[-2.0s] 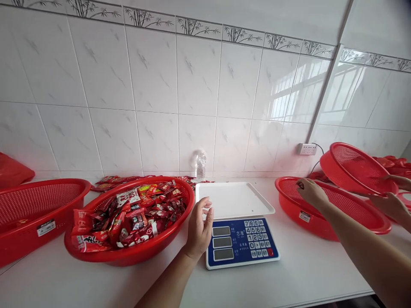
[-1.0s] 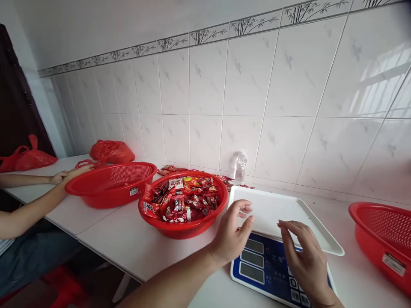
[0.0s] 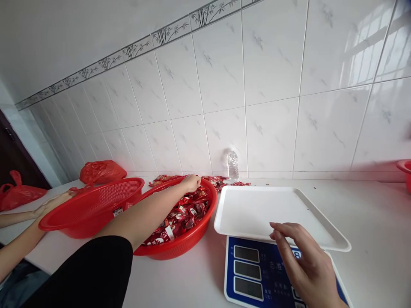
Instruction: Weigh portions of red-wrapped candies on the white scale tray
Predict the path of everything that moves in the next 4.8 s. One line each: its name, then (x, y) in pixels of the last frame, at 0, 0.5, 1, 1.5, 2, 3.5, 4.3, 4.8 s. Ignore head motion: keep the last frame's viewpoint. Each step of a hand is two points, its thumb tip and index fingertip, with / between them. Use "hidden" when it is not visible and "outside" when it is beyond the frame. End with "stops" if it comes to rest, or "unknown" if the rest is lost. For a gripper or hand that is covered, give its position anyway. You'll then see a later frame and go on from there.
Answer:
red candy packet with white lettering: hidden (201, 178) (203, 183) (213, 187) (247, 218) stops
left hand: (199, 187)/(198, 186) (200, 173)/(200, 174) (207, 184)/(206, 181) (214, 190)/(215, 188) (206, 208)/(208, 197) (211, 204)/(215, 195) (210, 204)/(212, 196) (205, 188)/(206, 186)
right hand: (279, 237)/(271, 229) (279, 239)/(271, 230) (278, 241)/(270, 232) (277, 241)/(269, 232) (276, 241)/(268, 233) (272, 239)/(264, 232) stops

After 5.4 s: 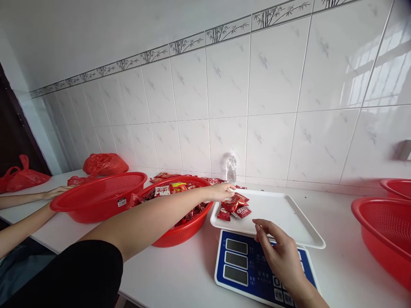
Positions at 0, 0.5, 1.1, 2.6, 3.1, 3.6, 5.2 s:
slim red candy packet: (241, 198) (241, 198) (241, 198) (241, 198) (241, 198) (257, 205) hidden
handful of red-wrapped candies: (231, 204) (231, 207) (231, 207) (240, 210) (241, 213) (245, 204) (167, 168)
left hand: (232, 195)/(235, 192) (199, 212)/(201, 209) (222, 190)/(223, 184) (248, 220)/(242, 207) (250, 221)/(247, 203) (247, 218)/(251, 200) (172, 175)/(173, 165)
right hand: (259, 228)/(252, 225) (258, 230)/(252, 227) (258, 230)/(253, 227) (258, 230)/(252, 226) (259, 229)/(251, 225) (259, 229)/(251, 225) (259, 240)/(258, 235)

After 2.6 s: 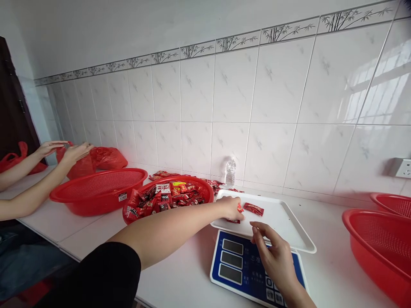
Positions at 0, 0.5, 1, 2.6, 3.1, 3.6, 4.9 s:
handful of red-wrapped candies: (238, 210) (240, 214) (244, 205) (171, 166) hidden hidden hidden
left hand: (245, 222)/(240, 209) (247, 223)/(245, 206) (244, 220)/(249, 203) (175, 173)/(176, 163) unknown
right hand: (255, 230)/(249, 227) (256, 230)/(249, 226) (256, 230)/(248, 226) (255, 241)/(254, 236) unknown

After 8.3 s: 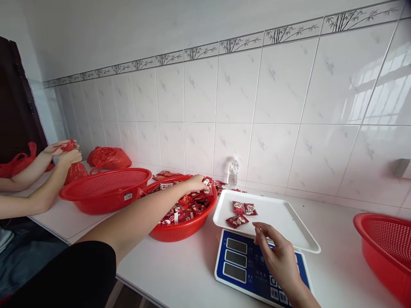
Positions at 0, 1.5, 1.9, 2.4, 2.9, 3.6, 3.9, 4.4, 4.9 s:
small red candy packet: (207, 182) (235, 214) (222, 204) (209, 194) hidden hidden hidden hidden hidden
bright red candy packet: hidden hidden hidden hidden hidden (191, 196) (205, 190) (249, 205) (254, 208)
left hand: (210, 191)/(210, 187) (221, 226)/(224, 226) (222, 228)/(227, 231) (226, 241)/(231, 243) (222, 238)/(223, 238) (221, 242)/(218, 242) (224, 243)/(225, 242) (219, 224)/(224, 225) (220, 224)/(225, 225)
right hand: (258, 231)/(252, 228) (240, 225)/(237, 220) (233, 212)/(232, 205) (211, 192)/(213, 193) (190, 200)/(192, 196) (187, 194)/(189, 201) (202, 184)/(205, 192) (240, 204)/(244, 208) (233, 221)/(235, 201)

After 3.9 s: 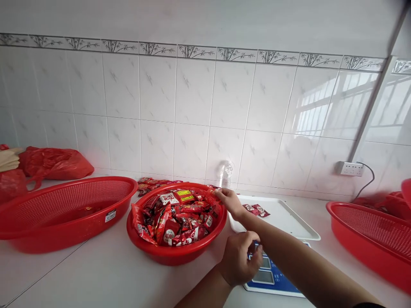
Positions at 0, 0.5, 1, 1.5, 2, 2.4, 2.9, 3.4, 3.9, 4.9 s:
handful of red-wrapped candies: (259, 210) (259, 210) (259, 210) (259, 210) (259, 210) (259, 210) (259, 210) (259, 210) (251, 207) (376, 228)
bright red candy packet: (213, 196) (257, 206) (262, 208) (268, 210) (268, 210) (268, 210) (268, 210) hidden hidden hidden
left hand: (258, 248)/(259, 247) (248, 229)/(252, 230) (248, 229)/(251, 229) (246, 227)/(249, 227) (249, 224)/(245, 208) (249, 223)/(245, 208) (247, 222)/(244, 209) (253, 227)/(253, 213) (252, 226)/(256, 219) (252, 226)/(257, 223)
right hand: (215, 190)/(216, 198) (256, 206)/(256, 210) (250, 224)/(245, 204) (306, 228)/(301, 219) (331, 253)/(324, 250) (320, 256)/(315, 250) (332, 255)/(327, 249) (256, 212)/(253, 197) (246, 210)/(247, 205) (362, 214)/(370, 223)

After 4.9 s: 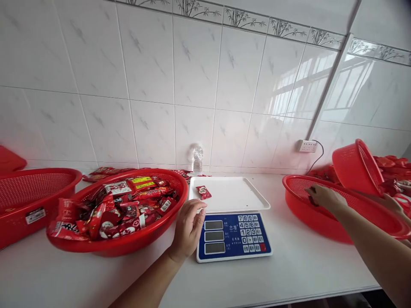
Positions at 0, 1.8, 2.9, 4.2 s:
left hand: (202, 212)/(208, 208) (201, 217)/(206, 218) (168, 222)/(177, 214) (169, 190)/(171, 181)
right hand: (304, 186)/(309, 193) (280, 192)/(278, 197) (244, 209)/(240, 207) (244, 210)/(240, 207)

